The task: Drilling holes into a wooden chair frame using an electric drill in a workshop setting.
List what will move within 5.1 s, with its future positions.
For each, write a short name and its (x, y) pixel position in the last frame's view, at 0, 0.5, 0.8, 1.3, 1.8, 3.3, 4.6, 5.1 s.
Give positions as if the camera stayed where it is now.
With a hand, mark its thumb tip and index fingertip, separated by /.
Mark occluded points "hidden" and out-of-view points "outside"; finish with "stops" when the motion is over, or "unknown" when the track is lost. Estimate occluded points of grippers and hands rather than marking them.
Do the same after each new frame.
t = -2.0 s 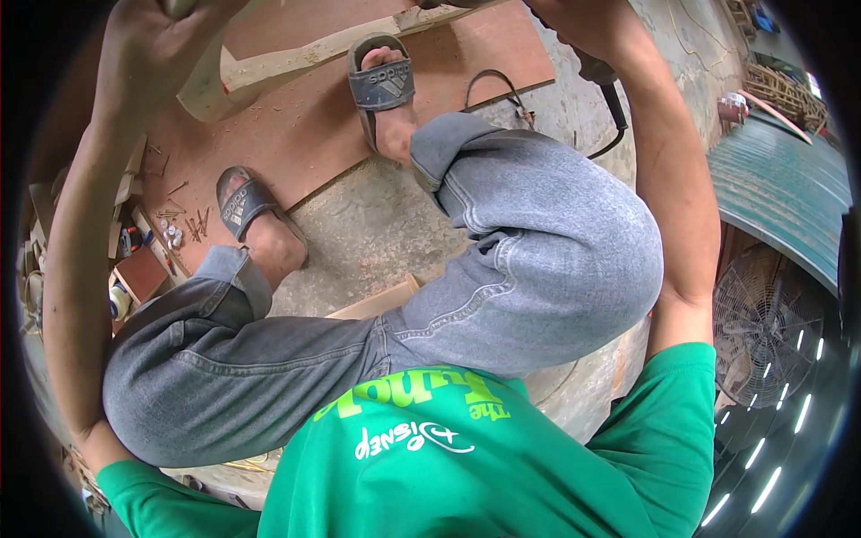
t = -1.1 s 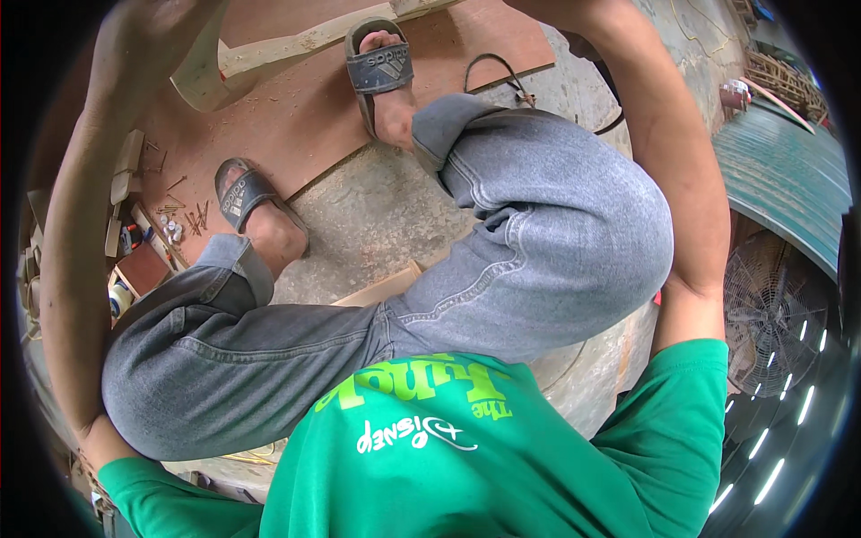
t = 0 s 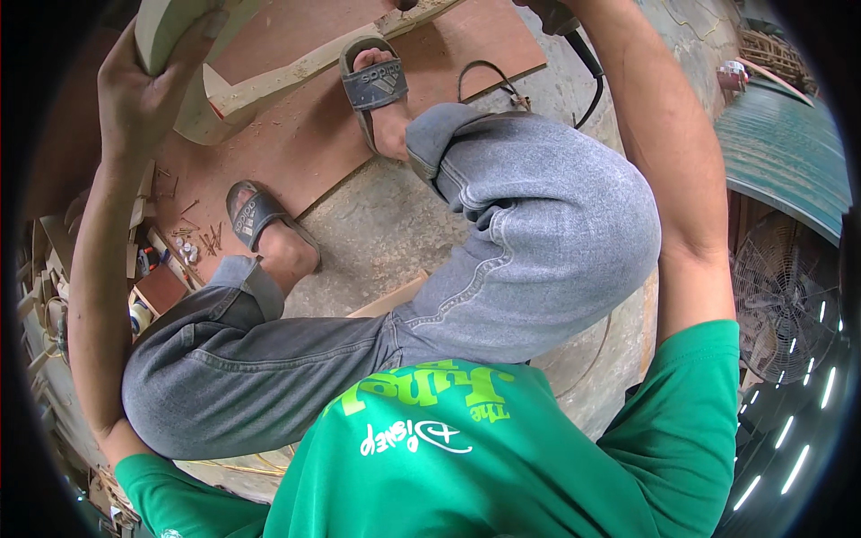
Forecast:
pale wooden chair frame: (262, 81) outside outside outside outside hidden (209, 81) (263, 82)
olive corded electric drill: (552, 13) outside outside outside (645, 165) (570, 130) (505, 93) (474, 53)
left hand: (188, 42)/(177, 19) (220, 28)/outside (223, 40)/(209, 8) (213, 52)/(197, 25) (160, 120)/(136, 121) unknown
right hand: outside outside outside outside (651, 228)/(663, 214) (592, 194)/(598, 186) (553, 150)/(558, 145) (531, 99)/(536, 96)

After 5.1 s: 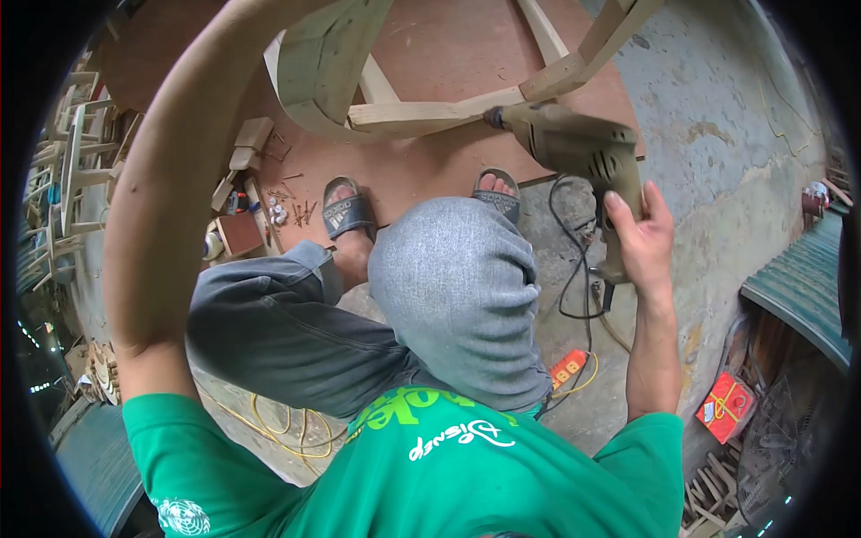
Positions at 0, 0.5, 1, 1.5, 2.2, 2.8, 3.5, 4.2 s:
pale wooden chair frame: (410, 117) (410, 110) (428, 94) (428, 81) (427, 84) (415, 105) (411, 91) (416, 85)
olive corded electric drill: (579, 141) (552, 113) (544, 73) (542, 76) (533, 74) (516, 71) (572, 35) (538, 66)
right hand: (614, 195)/(619, 193) (585, 145)/(597, 157) (582, 86)/(580, 79) (568, 93)/(573, 89) (558, 86)/(564, 82) (541, 83)/(549, 82) (623, 57)/(610, 38) (593, 81)/(582, 66)

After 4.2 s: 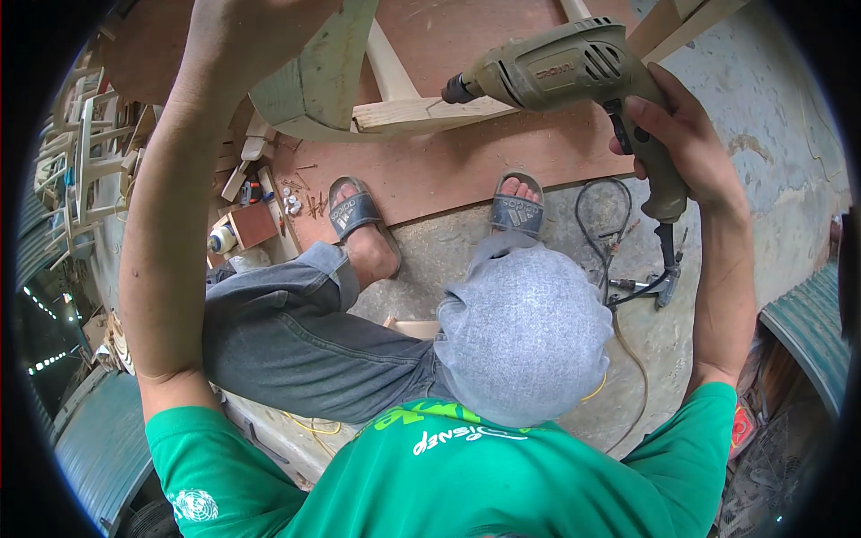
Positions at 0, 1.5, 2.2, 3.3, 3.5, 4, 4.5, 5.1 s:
pale wooden chair frame: (404, 114) (426, 95) (393, 87) (397, 111) (391, 122) (374, 113) (368, 114) (364, 89)
olive corded electric drill: (565, 70) (537, 53) (541, 48) (522, 58) (521, 58) (527, 55) (541, 47) (580, 53)
right hand: (631, 97)/(619, 72) (577, 65)/(573, 49) (599, 57)/(591, 50) (563, 68)/(559, 62) (564, 66)/(559, 62) (567, 71)/(566, 66) (586, 66)/(576, 55) (663, 81)/(650, 48)

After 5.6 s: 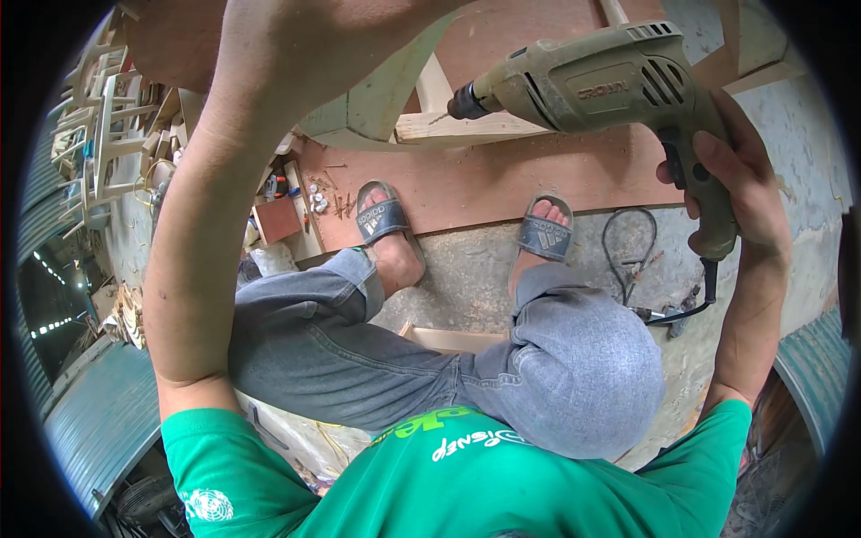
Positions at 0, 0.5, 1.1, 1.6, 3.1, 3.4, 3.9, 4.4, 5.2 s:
pale wooden chair frame: (437, 128) (454, 127) (461, 127) (461, 134) (656, 113) (627, 114) hidden (680, 57) (574, 64)
olive corded electric drill: (605, 85) (590, 79) (574, 77) (562, 75) (723, 339) (687, 420) (682, 417) (695, 348) (677, 199)
right hand: (699, 130)/(690, 83) (667, 111)/(654, 55) (639, 88)/(633, 75) (619, 89)/(600, 55) (707, 407)/(724, 380) (656, 467)/(671, 454) (657, 458)/(668, 446) (674, 405)/(683, 390) (691, 259)/(693, 247)

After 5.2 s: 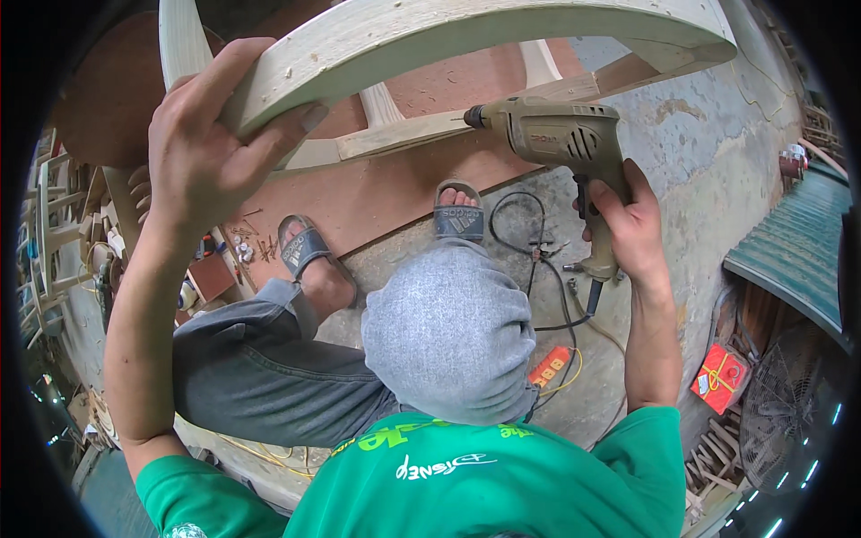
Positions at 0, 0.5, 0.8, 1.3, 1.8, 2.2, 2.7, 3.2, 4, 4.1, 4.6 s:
pale wooden chair frame: (404, 40) (398, 149) (395, 148) (388, 145) (395, 153) (394, 171) (363, 45) (374, 59) (352, 71) (340, 72) (349, 60)
olive corded electric drill: (561, 136) (551, 141) (563, 150) (560, 139) (556, 138) (487, 118) (504, 90) (560, 72) (542, 104) (516, 106) (514, 107)
left hand: (311, 110)/(291, 52) (238, 73)/(237, 22) (257, 72)/(255, 20) (259, 76)/(249, 26) (285, 79)/(266, 37) (335, 65)/(297, 29) (323, 88)/(314, 29) (390, 83)/(353, 32) (345, 102)/(338, 50) (330, 105)/(321, 53) (333, 110)/(304, 74)
right hand: (593, 183)/(594, 175) (578, 132)/(571, 115) (555, 112)/(562, 108) (551, 107)/(552, 99) (545, 103)/(548, 94) (520, 102)/(529, 90) (528, 106)/(528, 79) (614, 101)/(617, 83) (593, 115)/(585, 101) (580, 107)/(578, 99) (560, 92)/(563, 87)

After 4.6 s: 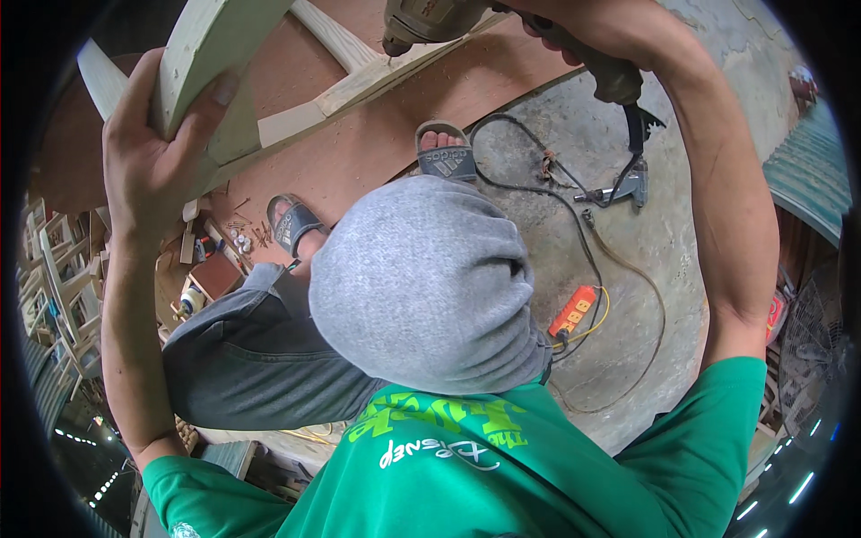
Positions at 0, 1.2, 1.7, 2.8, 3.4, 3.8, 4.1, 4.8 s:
pale wooden chair frame: (235, 34) (265, 6) (246, 36) (237, 63) (236, 65) (249, 35) (274, 4) outside
olive corded electric drill: (444, 16) outside outside (417, 18) (400, 30) (391, 27) (402, 22) (454, 8)
left hand: (227, 87)/(201, 65) (248, 85)/(207, 44) (246, 106)/(209, 68) (232, 133)/(199, 107) (232, 132)/(199, 109) (236, 122)/(199, 98) (235, 118)/(196, 99) (244, 117)/(203, 94)
right hand: outside outside outside (473, 15)/(481, 11) (452, 18)/(459, 4) (456, 30)/(435, 2) (447, 23)/(451, 15) (531, 24)/outside

